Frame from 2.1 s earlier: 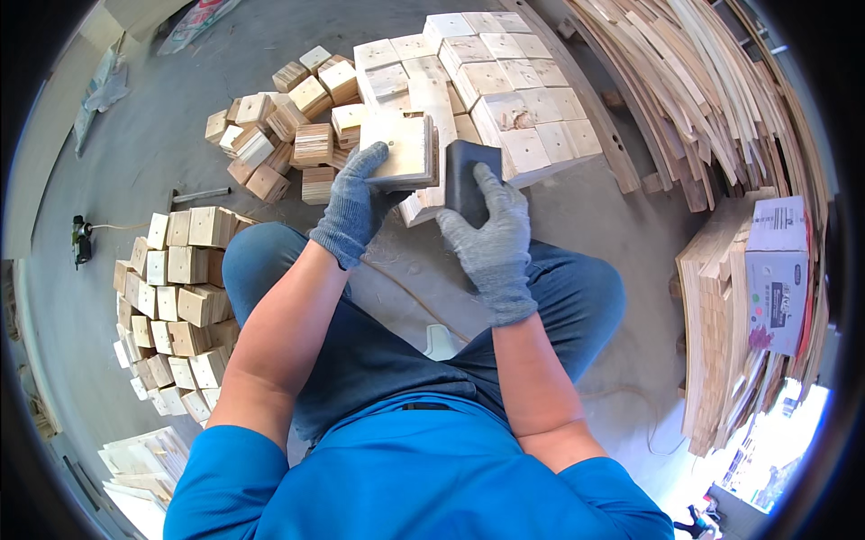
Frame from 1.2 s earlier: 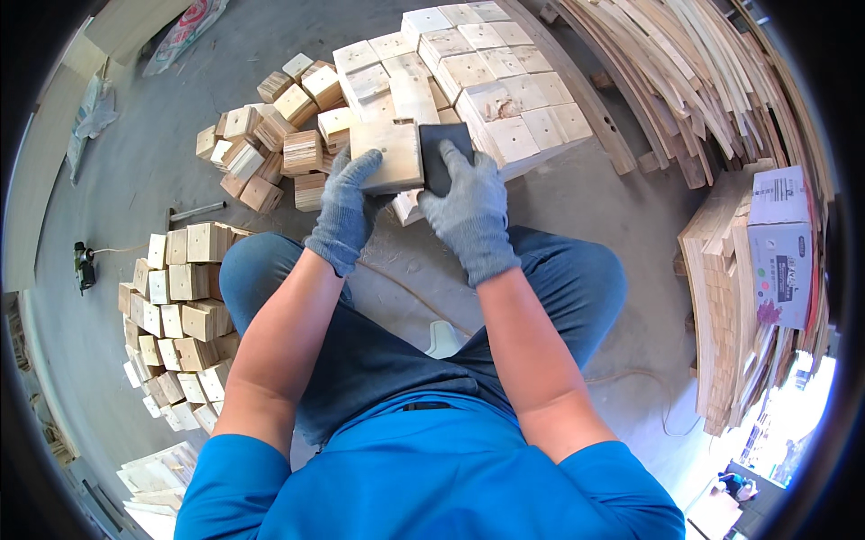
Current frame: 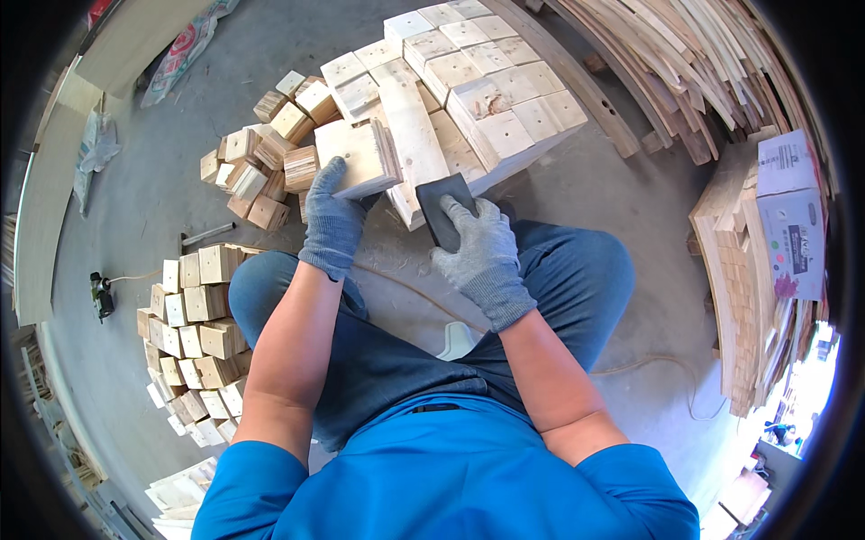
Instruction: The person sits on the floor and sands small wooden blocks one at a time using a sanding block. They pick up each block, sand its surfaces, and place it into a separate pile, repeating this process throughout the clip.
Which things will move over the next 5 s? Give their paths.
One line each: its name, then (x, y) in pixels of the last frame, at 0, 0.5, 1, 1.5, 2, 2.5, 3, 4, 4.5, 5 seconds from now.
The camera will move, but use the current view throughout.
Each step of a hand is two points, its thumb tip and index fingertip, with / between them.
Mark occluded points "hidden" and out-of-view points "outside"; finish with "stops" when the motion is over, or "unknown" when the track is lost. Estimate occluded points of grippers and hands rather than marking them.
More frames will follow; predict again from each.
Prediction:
layered wooden block: (359, 158) (343, 173) (370, 170) (401, 162) (428, 175) (424, 171) (423, 159) (428, 163) (423, 162) (433, 165)
dark gray sanding block: (449, 212) (473, 216) (481, 211) (481, 198) (477, 197) (475, 197) (470, 195) (482, 196) (484, 189) (487, 185)
left hand: (339, 160)/(351, 149) (363, 177)/(320, 151) (373, 170)/(340, 156) (393, 167)/(366, 141) (416, 190)/(398, 143) (415, 202)/(400, 137) (409, 177)/(410, 123) (428, 195)/(436, 133) (434, 200)/(380, 148) (439, 200)/(394, 143)
right hand: (441, 252)/(451, 200) (461, 249)/(477, 202) (464, 237)/(491, 196) (464, 225)/(498, 186) (458, 222)/(490, 184) (456, 226)/(482, 184) (451, 228)/(477, 183) (463, 222)/(493, 185) (468, 219)/(498, 176) (471, 218)/(498, 171)

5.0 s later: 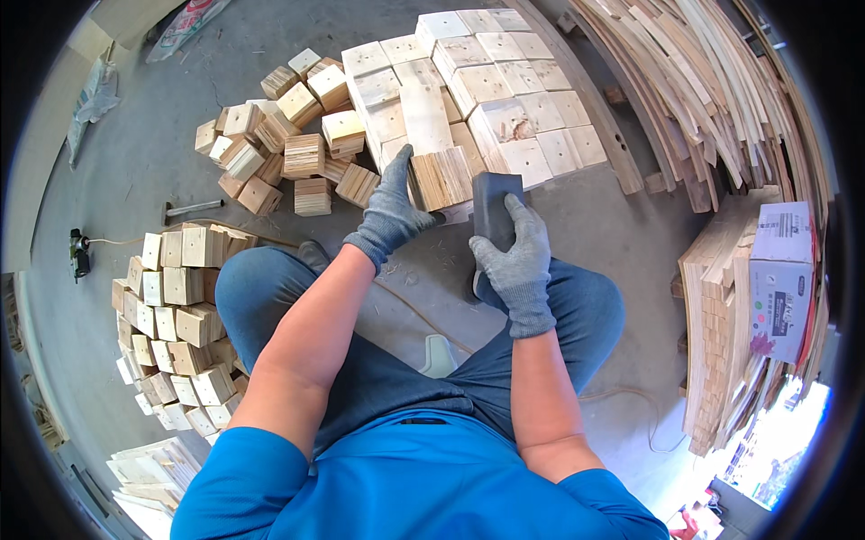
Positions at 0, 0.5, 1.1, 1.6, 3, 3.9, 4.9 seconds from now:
dark gray sanding block: (497, 212) (449, 149) (473, 204) (471, 186) (478, 151) (454, 211) (451, 200)
left hand: (442, 216)/(405, 148) (444, 213)/(411, 163) (446, 215)/(417, 164) (444, 214)/(415, 163) (453, 213)/(421, 158) stops
right hand: (475, 244)/(511, 199) (442, 177)/(457, 133) (461, 235)/(483, 190) (457, 214)/(480, 170) (468, 173)/(490, 137) (445, 246)/(458, 197) (441, 232)/(452, 185)

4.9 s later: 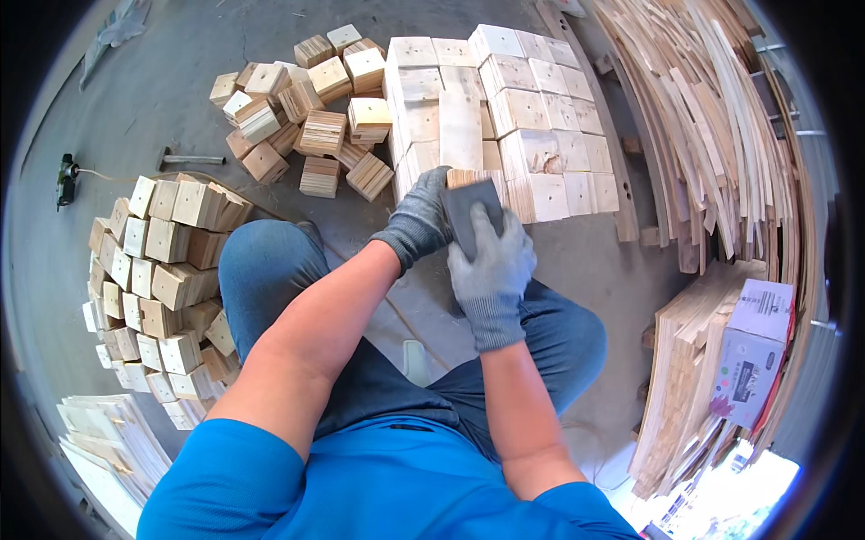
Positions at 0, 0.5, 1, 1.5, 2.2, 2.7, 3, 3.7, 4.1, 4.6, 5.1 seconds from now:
layered wooden block: (476, 196) (476, 196) (473, 196) (475, 197) (471, 193) (470, 191) (485, 180) (473, 201) (469, 198) (470, 198) (479, 199)
dark gray sanding block: (474, 217) (483, 237) (507, 156) (519, 224) (588, 222) (582, 221) (580, 218) (569, 213) (558, 226) (497, 211) (495, 212)
left hand: (470, 222)/(451, 170) (462, 225)/(449, 170) (469, 227)/(452, 170) (464, 227)/(447, 168) (463, 232)/(440, 154) (459, 231)/(463, 152) (466, 214)/(473, 144) (451, 249)/(486, 216) (452, 236)/(440, 160) (465, 228)/(453, 172) (468, 231)/(460, 171)
right hand: (457, 246)/(479, 203) (463, 260)/(491, 219) (493, 176)/(521, 151) (520, 225)/(521, 208) (594, 224)/(593, 205) (586, 223)/(589, 207) (582, 220)/(587, 203) (569, 218)/(581, 198) (545, 240)/(573, 214) (482, 238)/(508, 200) (483, 243)/(505, 202)

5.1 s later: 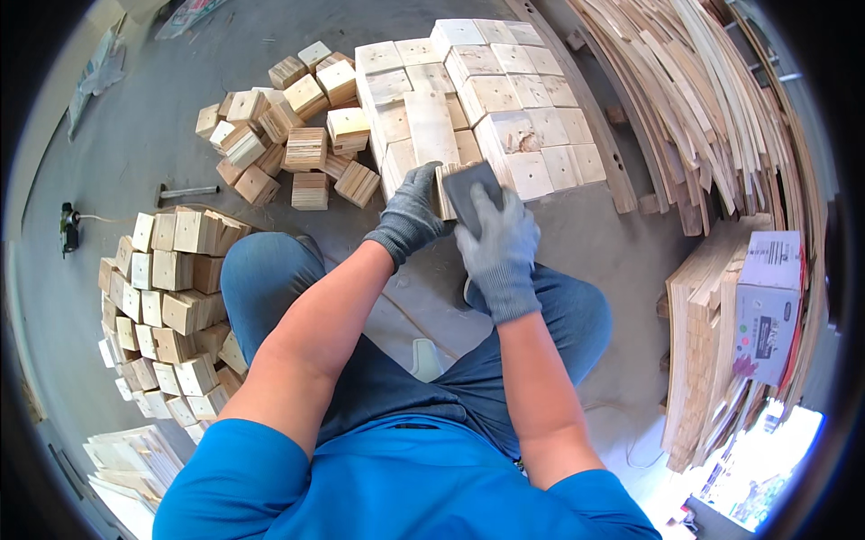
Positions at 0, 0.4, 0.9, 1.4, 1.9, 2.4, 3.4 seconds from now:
dark gray sanding block: (476, 198) (500, 217) (465, 174) (461, 164) (473, 238) (481, 151) (503, 202)
right hand: (468, 230)/(483, 187) (490, 252)/(502, 208) (453, 207)/(470, 165) (448, 192)/(464, 151) (458, 267)/(477, 224) (469, 175)/(488, 138) (500, 209)/(516, 186)

